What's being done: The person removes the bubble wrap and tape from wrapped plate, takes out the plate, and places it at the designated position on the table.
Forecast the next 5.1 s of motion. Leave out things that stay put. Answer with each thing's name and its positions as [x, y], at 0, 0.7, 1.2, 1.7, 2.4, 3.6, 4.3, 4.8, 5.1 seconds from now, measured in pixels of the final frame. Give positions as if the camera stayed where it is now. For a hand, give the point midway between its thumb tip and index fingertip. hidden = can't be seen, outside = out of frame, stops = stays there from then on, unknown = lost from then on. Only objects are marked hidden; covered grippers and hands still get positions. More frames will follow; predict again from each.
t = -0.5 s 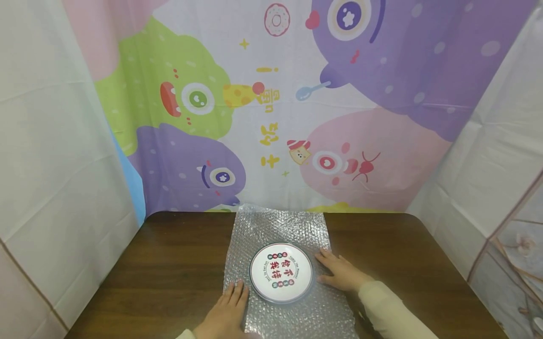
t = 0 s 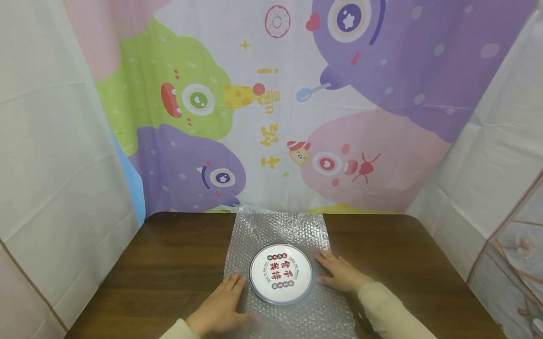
white plate with red lettering: [281, 273] [281, 273] [281, 273] [281, 273] [281, 273] [281, 274] [284, 271] [304, 254] [324, 247]

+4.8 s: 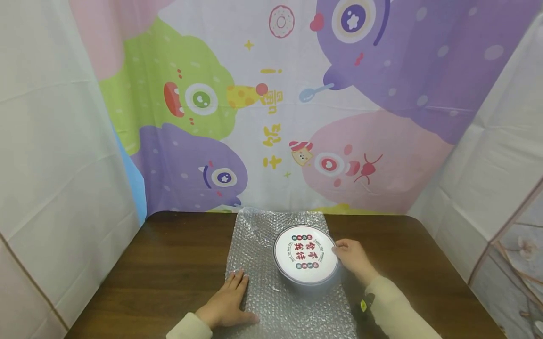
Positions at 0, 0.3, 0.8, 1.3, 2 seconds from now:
white plate with red lettering: [305, 254] [326, 248] [366, 247] [379, 257] hidden
right hand: [329, 243] [348, 240] [387, 244] [402, 254] unknown

